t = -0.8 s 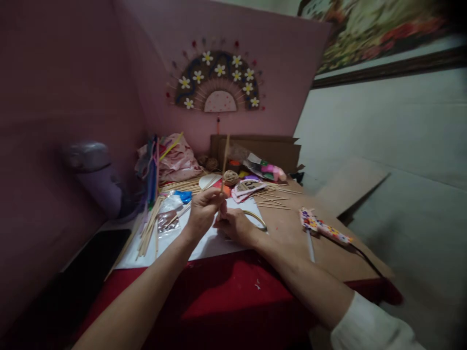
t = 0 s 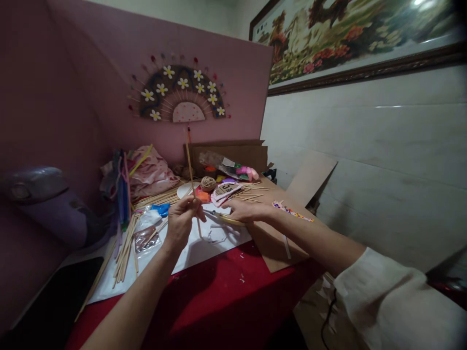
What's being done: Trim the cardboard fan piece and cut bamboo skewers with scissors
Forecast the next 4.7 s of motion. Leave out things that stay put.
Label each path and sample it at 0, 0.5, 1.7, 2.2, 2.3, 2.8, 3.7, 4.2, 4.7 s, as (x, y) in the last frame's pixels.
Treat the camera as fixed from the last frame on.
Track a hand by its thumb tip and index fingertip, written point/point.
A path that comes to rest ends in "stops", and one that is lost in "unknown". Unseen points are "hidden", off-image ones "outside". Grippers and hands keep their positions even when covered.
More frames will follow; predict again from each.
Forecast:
gold-handled scissors: (225, 219) (249, 205) (226, 210) (227, 214) (229, 214) (233, 215) (235, 220) (234, 225) (236, 224)
long bamboo skewer: (193, 183) (189, 185) (207, 201) (206, 202) (206, 202) (206, 202) (205, 205) stops
short bamboo stick: (196, 207) (194, 212) (189, 240) hidden hidden hidden (187, 240) (187, 232) (188, 225)
left hand: (202, 201)/(203, 205) (198, 197)/(196, 206) (205, 208)/(205, 220) (204, 210)/(203, 221) (203, 209)/(203, 220) (205, 209)/(206, 217) (206, 210)/(201, 219) stops
right hand: (225, 221)/(221, 214) (244, 219)/(244, 209) (233, 227)/(229, 213) (227, 228)/(231, 224) (227, 230)/(233, 225) (228, 232)/(237, 228) (231, 239)/(235, 232) (227, 241)/(231, 234) (227, 239)/(232, 235)

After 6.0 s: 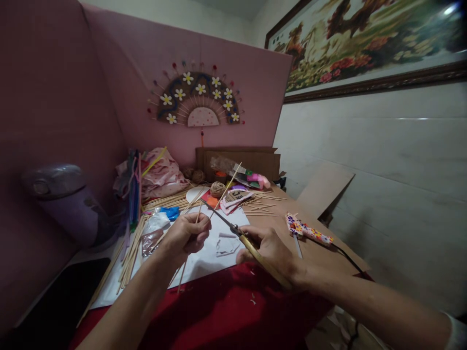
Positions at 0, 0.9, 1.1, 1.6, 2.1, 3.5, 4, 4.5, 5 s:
gold-handled scissors: (245, 240) (242, 231) (234, 233) (239, 225) stops
long bamboo skewer: (210, 217) (190, 206) (197, 204) (214, 212) (218, 214) (199, 209) (197, 202) (195, 204) hidden
short bamboo stick: (189, 248) (174, 242) (184, 236) (177, 219) (175, 227) (201, 226) (202, 219) (205, 210) (209, 208)
left hand: (215, 222)/(204, 230) (199, 208)/(192, 216) (202, 207)/(199, 211) (212, 215)/(211, 223) (214, 220)/(211, 229) (206, 210)/(206, 219) (207, 214)/(206, 217) (189, 204)/(190, 209) (148, 225)/(149, 225)
right hand: (233, 258)/(238, 248) (233, 246)/(236, 233) (235, 240)/(234, 232) (226, 216)/(225, 214) (224, 213)/(224, 214) (209, 224)/(210, 230) (199, 232)/(198, 236) (205, 227)/(206, 239) (209, 222)/(210, 233)

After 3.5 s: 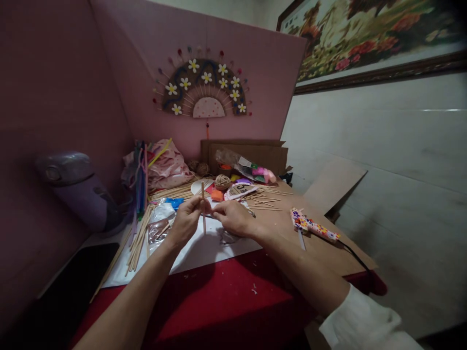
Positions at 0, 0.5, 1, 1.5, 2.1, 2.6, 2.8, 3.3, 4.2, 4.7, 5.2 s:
short bamboo stick: (204, 216) (206, 210) (209, 201) (213, 200) (214, 198) (211, 201) (207, 205) (207, 207) (208, 206) (208, 209) (206, 204)
long bamboo skewer: hidden hidden hidden hidden (180, 202) (200, 175) (199, 174) (201, 178) stops
left hand: (210, 201)/(209, 209) (210, 205)/(210, 208) (193, 195)/(193, 199) (153, 214)/(154, 214) (173, 210)/(176, 213) (214, 211)/(208, 211) (213, 212)/(207, 212) (213, 211)/(211, 213) (212, 213)/(211, 216) (210, 192)/(214, 196) (211, 195)/(211, 200)
right hand: (212, 214)/(213, 221) (203, 222)/(201, 226) (208, 218)/(209, 229) (212, 213)/(213, 224) (213, 212)/(213, 221) (209, 217)/(208, 225) (207, 221)/(208, 229) (215, 225)/(210, 230) (215, 229)/(211, 234) (212, 229)/(210, 235) (210, 229)/(209, 233)

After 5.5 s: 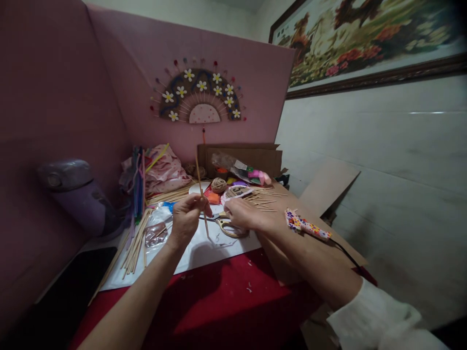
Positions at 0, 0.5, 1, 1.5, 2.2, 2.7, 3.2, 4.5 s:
gold-handled scissors: (226, 224) (226, 224) (233, 214) (264, 219) (248, 220) (243, 222) (245, 224) (243, 231)
short bamboo stick: (204, 212) (202, 214) (202, 212) (198, 240) (195, 245) hidden hidden hidden
long bamboo skewer: (201, 189) (197, 190) (198, 191) (212, 200) (217, 206) (214, 209) stops
left hand: (207, 199)/(209, 206) (206, 196)/(203, 203) (206, 197)/(204, 205) (215, 205)/(211, 216) (216, 211)/(213, 222) (216, 211)/(212, 223) (217, 213)/(213, 224) (211, 212)/(208, 224)
right hand: (228, 219)/(226, 220) (232, 220)/(225, 210) (235, 218)/(230, 210) (258, 228)/(259, 223) (242, 235)/(242, 223) (237, 234)/(241, 229) (234, 237)/(242, 231) (232, 244)/(239, 236)

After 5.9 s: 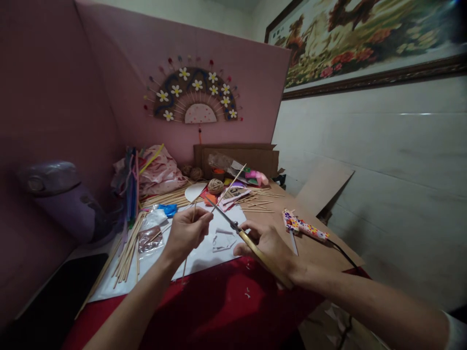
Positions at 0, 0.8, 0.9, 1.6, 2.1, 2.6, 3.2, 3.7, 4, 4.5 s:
gold-handled scissors: (244, 235) (241, 230) (236, 227) (219, 225) stops
short bamboo stick: (190, 240) (178, 244) (180, 244) (172, 219) (174, 220) (175, 221) (174, 218) (178, 224) (186, 222) (188, 222)
long bamboo skewer: (211, 213) (196, 206) (197, 206) (211, 211) (214, 217) (215, 217) (217, 217) (187, 205) (179, 205) (181, 207)
left hand: (213, 216)/(209, 223) (203, 207)/(196, 215) (203, 207)/(197, 214) (211, 215)/(204, 229) (214, 220)/(208, 228) (211, 220)/(205, 231) (217, 221)/(206, 234) (184, 193)/(190, 206) (184, 194)/(189, 206) (193, 199)/(197, 199)
right hand: (230, 252)/(239, 241) (232, 241)/(238, 232) (233, 238)/(234, 229) (223, 220)/(224, 217) (223, 213)/(223, 213) (220, 217)/(225, 221) (222, 215)/(226, 219) (227, 200)/(224, 204) (185, 235)/(191, 235) (190, 233)/(192, 237)

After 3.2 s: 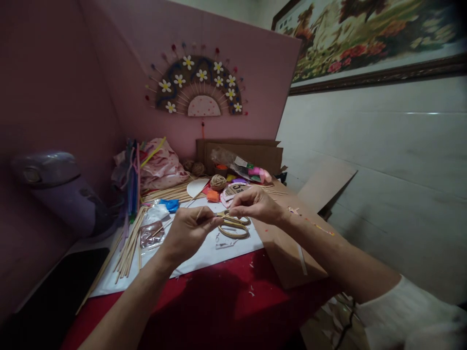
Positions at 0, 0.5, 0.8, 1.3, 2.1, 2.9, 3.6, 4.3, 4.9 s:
short bamboo stick: (178, 214) (183, 220) (190, 219) (191, 219) (207, 204) (208, 200) (209, 202) (204, 208) (204, 208)
long bamboo skewer: (223, 214) (192, 201) (183, 201) (184, 203) hidden hidden hidden hidden hidden
long bamboo skewer: hidden hidden hidden hidden hidden (189, 177) (193, 177) (198, 178) (199, 177)
left hand: (222, 218)/(211, 231) (189, 189)/(194, 202) (188, 190)/(193, 202) (197, 195)/(201, 195) (137, 219)/(134, 218) (184, 205)/(186, 208) (212, 214)/(204, 216) (211, 204)/(208, 206) (213, 207)/(209, 211)
right hand: (227, 212)/(232, 216) (230, 197)/(227, 200) (188, 232)/(195, 232) (193, 229)/(195, 233) (203, 215)/(203, 220) (206, 211)/(204, 213) (206, 215)/(205, 218) (209, 225)/(206, 228) (205, 226)/(206, 232)

